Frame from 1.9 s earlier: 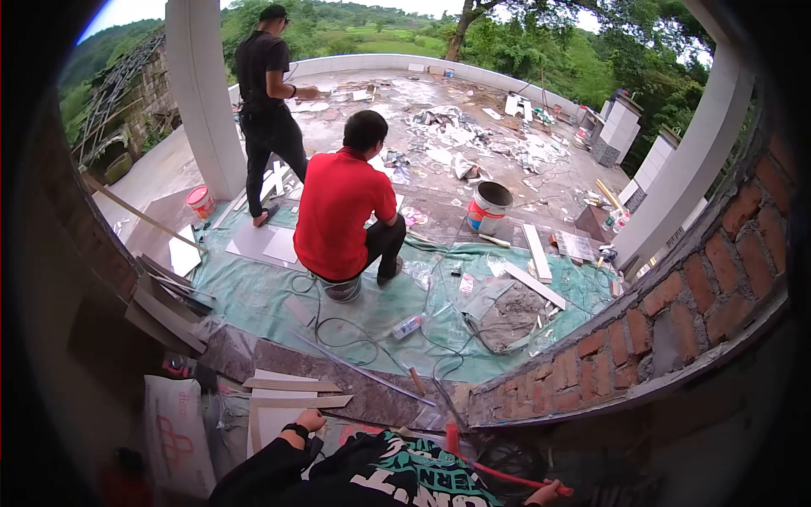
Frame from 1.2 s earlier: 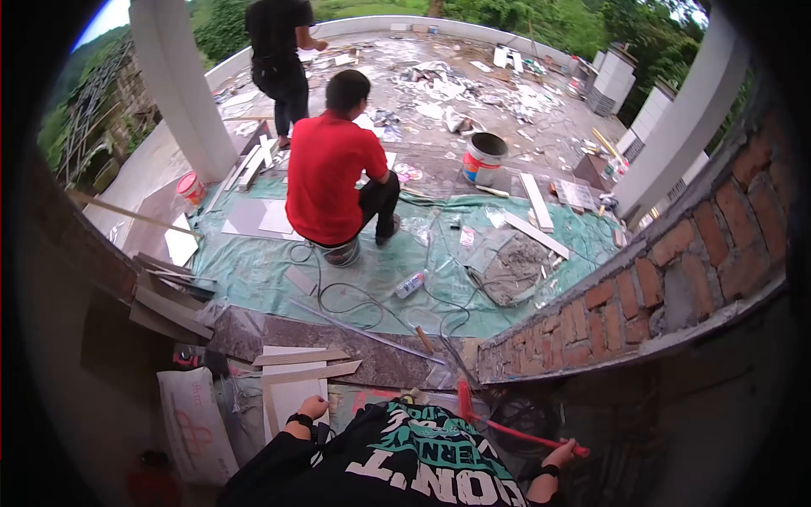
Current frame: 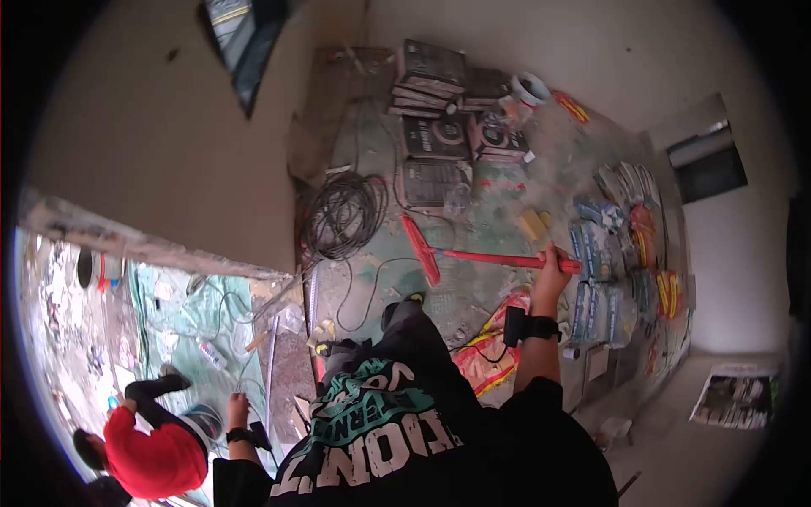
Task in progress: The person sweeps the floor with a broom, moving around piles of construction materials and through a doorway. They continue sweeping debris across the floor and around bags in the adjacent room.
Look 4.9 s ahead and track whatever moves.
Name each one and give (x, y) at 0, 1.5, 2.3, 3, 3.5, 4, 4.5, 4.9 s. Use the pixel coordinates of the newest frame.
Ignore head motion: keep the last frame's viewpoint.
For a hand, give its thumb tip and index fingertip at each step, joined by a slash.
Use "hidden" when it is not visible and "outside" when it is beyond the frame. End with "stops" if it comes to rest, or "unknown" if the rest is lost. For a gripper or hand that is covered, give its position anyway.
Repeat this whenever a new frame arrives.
red broom: (482, 257) (596, 297) (638, 283) (644, 268) (663, 192) (662, 142) (661, 131) (660, 132)
left hand: (242, 393)/(245, 393) (461, 136)/(456, 138) (507, 141)/(505, 139) (597, 169)/(592, 168) (548, 114)/(545, 115) (555, 124)/(553, 123) (591, 96)/(589, 94) (592, 98)/(590, 98)
right hand: (551, 244)/(548, 248) (617, 328)/(612, 328) (641, 295)/(640, 295) (645, 270)/(644, 271) (678, 198)/(674, 201) (681, 148)/(679, 150) (675, 140)/(672, 140) (675, 140)/(673, 140)

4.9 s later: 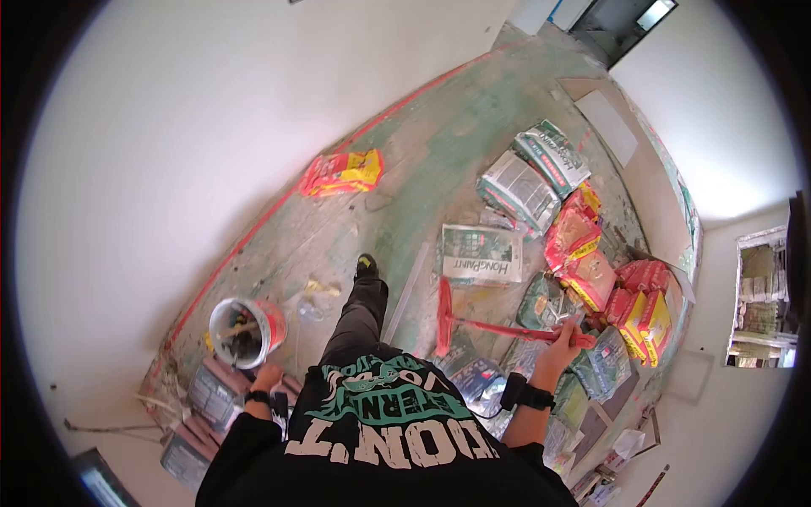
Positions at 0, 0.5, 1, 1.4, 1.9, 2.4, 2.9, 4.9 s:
red broom: (501, 330) (539, 150) (561, 48) (550, 53) (566, 44) (584, 45) (588, 44) outside
left hand: (280, 373)/(280, 373) (290, 184)/(289, 186) (370, 104)/(363, 109) (422, 61)/(416, 64) (478, 7)/(476, 9) (498, 9)/(495, 10) (544, 4)/(542, 5) (571, 25)/(573, 28)
right hand: (573, 321)/(565, 325) (603, 135)/(599, 139) (596, 55)/(594, 56) (568, 56)/(566, 59) (590, 49)/(586, 50) (597, 49)/(594, 51) (592, 45)/(592, 47) outside

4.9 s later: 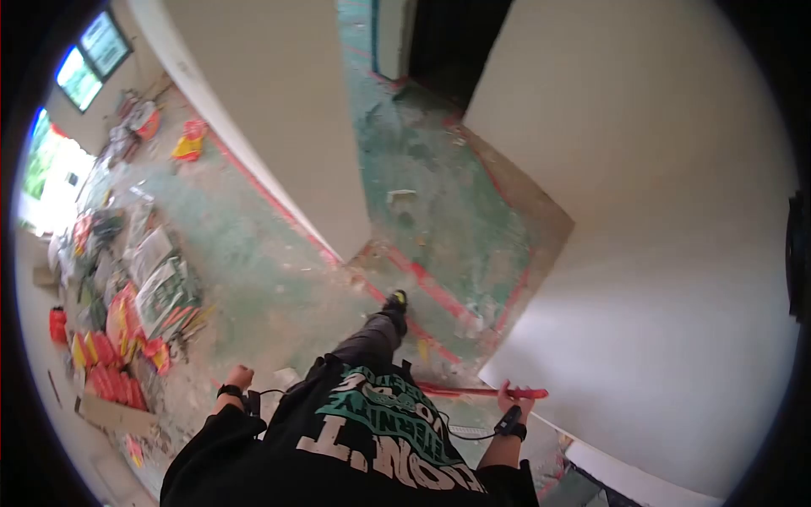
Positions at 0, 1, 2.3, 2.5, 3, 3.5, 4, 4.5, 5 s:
red broom: (466, 392) (488, 141) (506, 191) (502, 180) (422, 132) (361, 121) (418, 159) (445, 216) (349, 326)
left hand: (251, 368)/(251, 374) (291, 309)/(294, 315) (400, 263)/(398, 272) (402, 247)/(398, 256) (432, 289)/(432, 299) (459, 270)/(455, 284) (435, 308)/(432, 317) (417, 430)/(418, 429) (441, 435)/(443, 434)
right hand: (528, 387)/(519, 387) (479, 156)/(473, 155) (579, 208)/(584, 209) (566, 195)/(570, 195) (493, 147)/(498, 150) (398, 141)/(395, 143) (477, 173)/(474, 175) (505, 231)/(500, 228) (402, 285)/(396, 284)

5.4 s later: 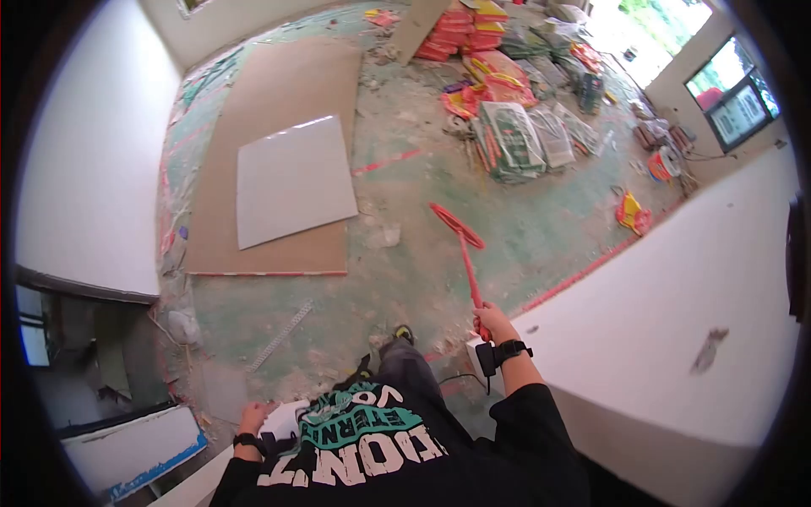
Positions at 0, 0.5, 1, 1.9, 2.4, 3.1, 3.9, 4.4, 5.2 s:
red broom: (469, 266) (475, 248) (460, 268) (425, 277) (424, 208) (420, 259) (405, 229) (361, 165) (411, 272)
left hand: (264, 405)/(264, 407) (284, 385)/(286, 389) (279, 273)/(277, 277) (291, 221)/(289, 225) (234, 269)/(233, 274) (240, 271)/(239, 276) (233, 240)/(232, 244) (217, 328)/(217, 333) (246, 238)/(244, 242)
right hand: (474, 311)/(475, 305) (480, 300)/(478, 294) (455, 331)/(455, 326) (416, 347)/(421, 348) (442, 254)/(439, 260) (427, 333)/(427, 328) (422, 291)/(428, 307) (374, 208)/(378, 205) (421, 355)/(428, 353)

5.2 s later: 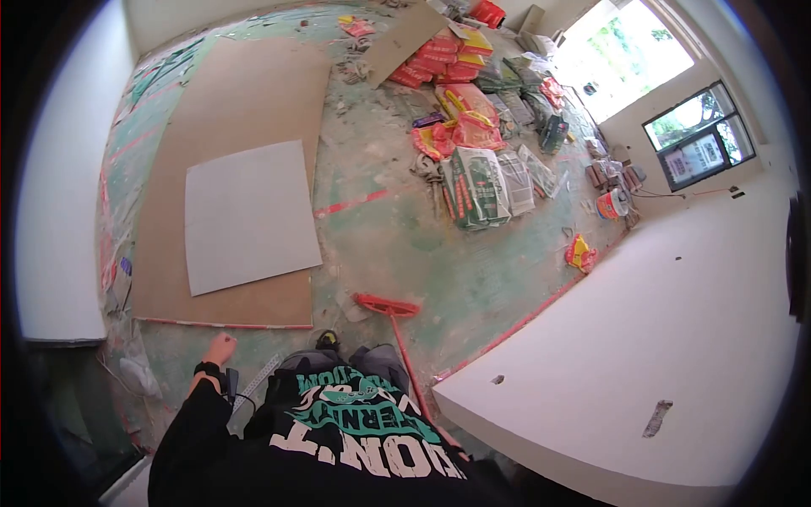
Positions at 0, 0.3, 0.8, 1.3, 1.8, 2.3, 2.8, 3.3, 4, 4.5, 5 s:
red broom: (402, 351) (407, 353) (460, 274) (472, 192) (437, 124) (413, 89) (441, 130) (491, 170) (554, 278) (587, 274) (613, 268)
left hand: (234, 340)/(230, 341) (249, 321)/(246, 320) (258, 332)/(257, 338) (380, 195)/(370, 196) (335, 260)/(329, 268) (348, 90)/(343, 96) (350, 116)/(345, 121) (378, 127)/(374, 130) (488, 157)/(481, 156) (530, 171)/(524, 170) (570, 184)/(564, 182)
right hand: (422, 430)/(426, 426) (428, 421)/(431, 426) (464, 341)/(469, 344) (503, 244)/(502, 245) (467, 155)/(466, 162) (440, 111)/(439, 111) (471, 161)/(471, 160) (530, 215)/(525, 224) (532, 295)/(533, 296) (582, 282)/(583, 284) (617, 276)/(617, 279)

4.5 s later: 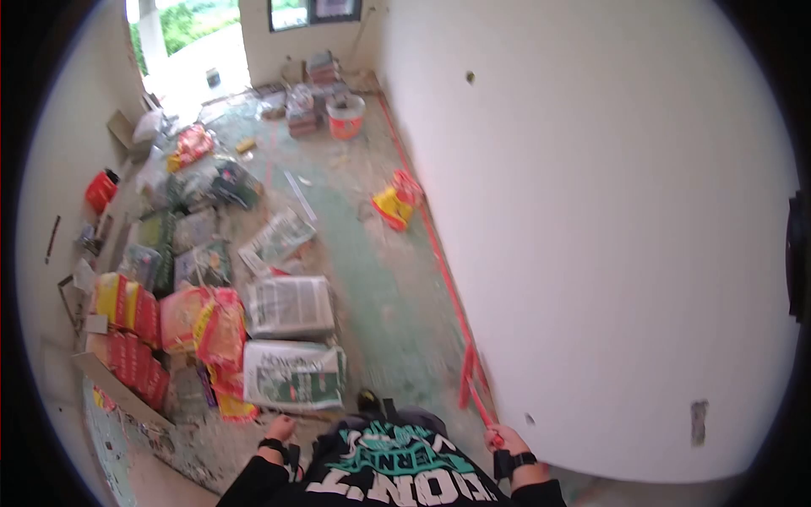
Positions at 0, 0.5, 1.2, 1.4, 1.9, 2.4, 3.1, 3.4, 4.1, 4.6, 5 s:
red broom: (475, 394) (476, 307) (410, 177) (376, 141) (345, 103) (354, 112) (302, 88) (268, 85) (275, 89) (254, 99) (263, 103)
left hand: (294, 421)/(291, 423) (310, 328)/(306, 335) (309, 280)/(308, 289) (290, 260)/(291, 268) (272, 188)/(273, 194) (262, 133)/(259, 139) (249, 137)/(250, 142) (226, 112)/(225, 116) (235, 119)/(236, 122) (228, 130)/(230, 134) (231, 134)/(233, 138)
right hand: (487, 426)/(492, 429) (493, 309)/(498, 310) (430, 190)/(434, 190) (398, 140)/(399, 140) (366, 108)/(366, 109) (379, 113)/(384, 117) (328, 75)/(332, 77) (292, 73)/(295, 74) (297, 75)/(302, 75) (276, 80)/(280, 80) (285, 83)/(289, 84)

